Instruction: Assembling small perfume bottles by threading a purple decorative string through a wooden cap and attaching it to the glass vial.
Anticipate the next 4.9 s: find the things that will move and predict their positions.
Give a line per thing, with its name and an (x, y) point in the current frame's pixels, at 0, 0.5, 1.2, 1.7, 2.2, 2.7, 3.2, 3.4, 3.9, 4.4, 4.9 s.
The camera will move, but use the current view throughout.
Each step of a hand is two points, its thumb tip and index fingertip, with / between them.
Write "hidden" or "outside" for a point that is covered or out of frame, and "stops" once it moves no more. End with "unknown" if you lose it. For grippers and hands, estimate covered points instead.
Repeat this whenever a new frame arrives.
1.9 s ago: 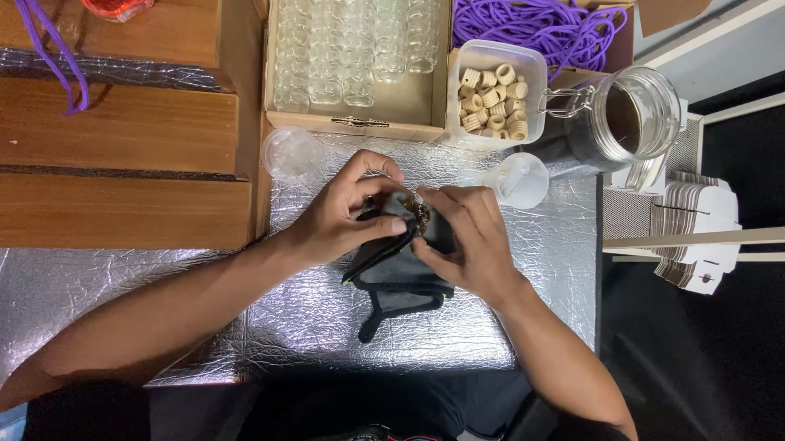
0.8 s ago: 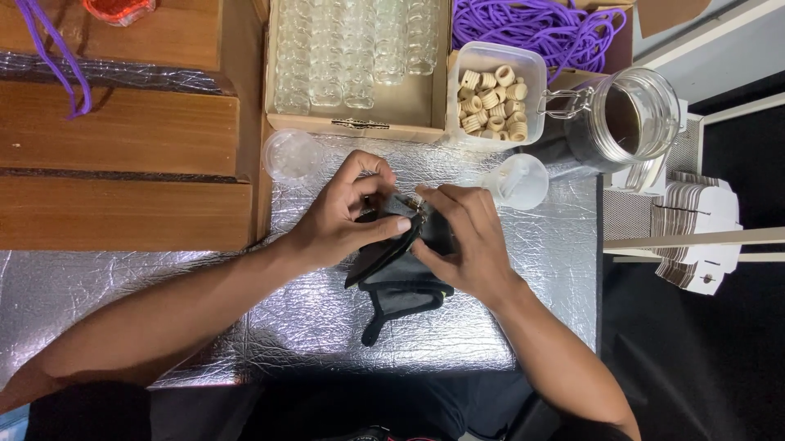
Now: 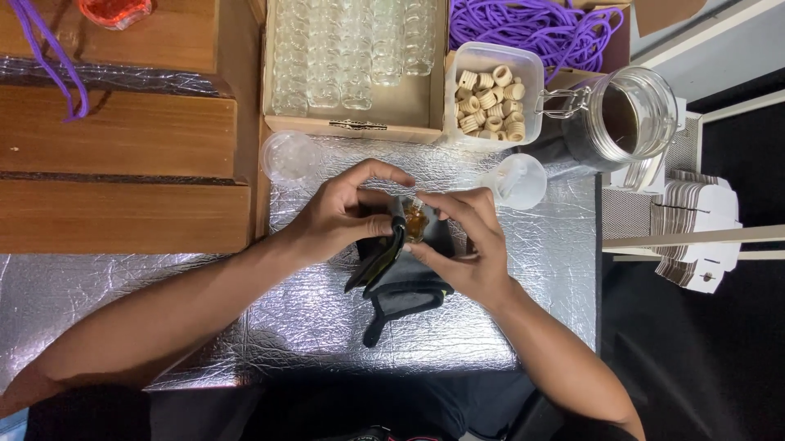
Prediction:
left hand: (404, 228)/(411, 183) (399, 228)/(414, 191) (398, 237)/(404, 185) (404, 233)/(396, 181) (398, 218)/(403, 179) (404, 248)/(394, 186) (402, 225)/(403, 181) (405, 238)/(404, 194) (407, 230)/(392, 185) (402, 235)/(385, 170) (405, 233)/(383, 172)

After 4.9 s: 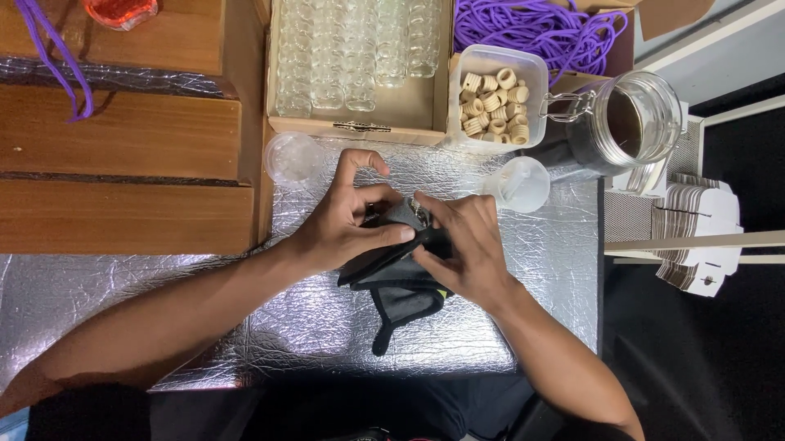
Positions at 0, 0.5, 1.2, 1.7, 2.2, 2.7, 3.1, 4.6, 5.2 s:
left hand: (408, 236)/(387, 175) (409, 241)/(390, 179) (404, 213)/(398, 176) (402, 223)/(410, 182) (402, 236)/(412, 185) (402, 247)/(408, 183) (405, 247)/(413, 187) (405, 246)/(415, 185) (404, 244)/(407, 189)

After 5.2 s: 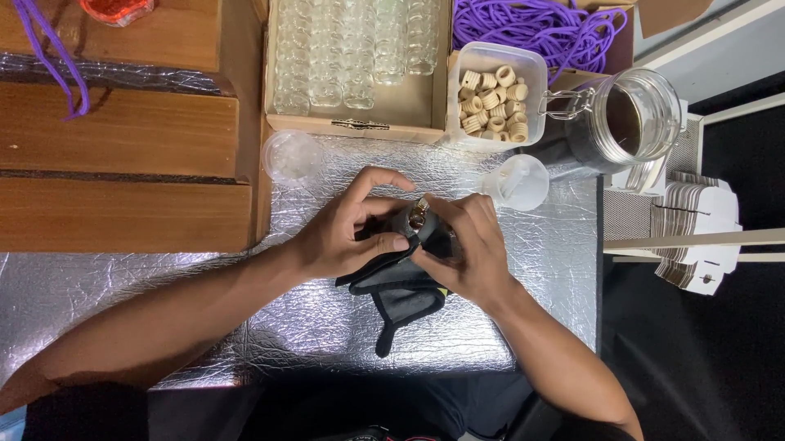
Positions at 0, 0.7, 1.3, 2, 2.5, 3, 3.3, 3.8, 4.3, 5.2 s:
small glass perfume bottle with amber liquid: (418, 219) (412, 221) (410, 225) (435, 211) (431, 201) (424, 201) (418, 203) (412, 208) (411, 216) (424, 204)
dark gray cleaning cloth: (395, 274) (393, 272) (391, 270) (396, 264) (406, 267) (343, 274) (281, 297) (243, 333) stops
left hand: (403, 242)/(406, 187) (404, 240)/(408, 185) (398, 231)/(406, 183) (381, 200)/(399, 154) (392, 275)/(413, 290) (407, 317)/(389, 310) (332, 375)/(283, 367) (383, 213)/(392, 181) (372, 262)/(383, 217) (411, 213)/(442, 172)
right hand: (411, 238)/(426, 199) (409, 245)/(417, 209) (407, 242)/(406, 216) (421, 227)/(453, 186) (423, 214)/(455, 180) (412, 219)/(451, 184) (403, 219)/(436, 183) (397, 229)/(427, 189) (398, 232)/(424, 191) (412, 216)/(440, 174)

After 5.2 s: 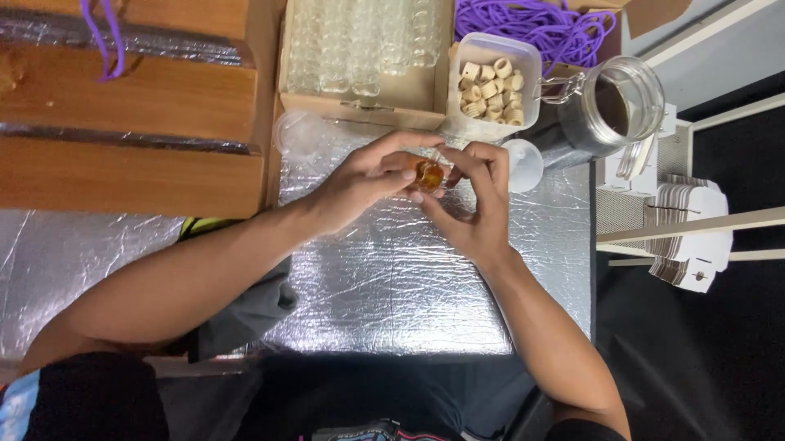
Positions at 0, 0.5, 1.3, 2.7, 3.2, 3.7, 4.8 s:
small glass perfume bottle with amber liquid: (428, 175) (405, 144) (422, 219) (409, 156) (404, 158) (406, 172) (406, 166)
left hand: (415, 179)/(445, 144) (398, 141)/(415, 113) (425, 215)/(439, 205) (398, 149)/(419, 124) (392, 153)/(415, 131) (400, 164)/(422, 146) (398, 161)/(419, 144)
right hand: (416, 189)/(443, 148) (447, 171)/(452, 147) (418, 186)/(424, 194) (443, 179)/(425, 187) stops

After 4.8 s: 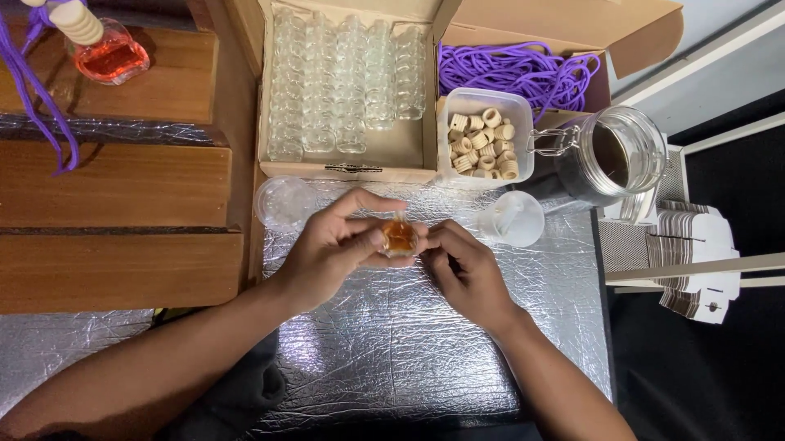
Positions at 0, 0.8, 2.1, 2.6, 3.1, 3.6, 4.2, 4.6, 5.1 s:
small glass perfume bottle with amber liquid: (397, 238) (418, 335) (404, 240) (404, 232) (418, 274) (419, 305) (411, 294) (393, 240) (382, 221)
left hand: (389, 234)/(409, 211) (411, 323)/(436, 314) (393, 237)/(410, 213) (392, 236)/(403, 207) (410, 274)/(425, 255) (410, 300)/(429, 289) (403, 282)/(423, 270) (382, 240)/(400, 221) (372, 219)/(383, 193)
right hand: (435, 245)/(417, 253) (434, 245)/(412, 253) (514, 187)/(498, 173) (457, 151)/(470, 168) (456, 144)/(455, 152) (461, 149)/(477, 143) (446, 228)/(456, 207) (446, 218)/(459, 197) (442, 223)/(448, 203)

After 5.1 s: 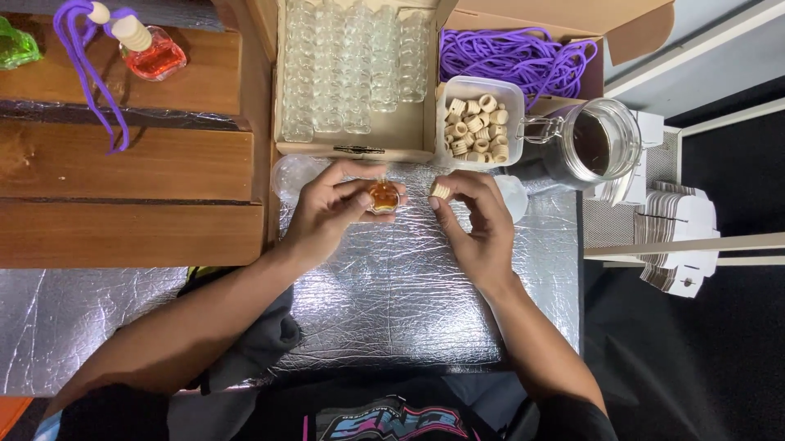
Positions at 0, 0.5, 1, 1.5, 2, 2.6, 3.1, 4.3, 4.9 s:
small glass perfume bottle with amber liquid: (383, 196) (375, 191) (399, 275) (403, 285) (395, 305) (399, 296) (401, 295) (399, 294) (394, 312)
ribbed wooden bottle cap: (439, 191) (421, 190) (418, 202) (413, 202) (432, 191) (434, 198) (430, 194) stops
left hand: (374, 194)/(384, 171) (368, 191)/(378, 167) (394, 258)/(415, 253) (398, 271)/(418, 265) (398, 291)/(419, 293) (400, 281)/(421, 277) (401, 285)/(420, 283) (398, 279)/(417, 275) (396, 298)/(418, 297)
right hand: (434, 199)/(440, 182) (423, 200)/(418, 176) (412, 204)/(419, 199) (408, 208)/(407, 190) (429, 200)/(429, 170) (425, 201)/(439, 185) (428, 201)/(430, 180) (421, 202)/(424, 178) (421, 201)/(428, 174)

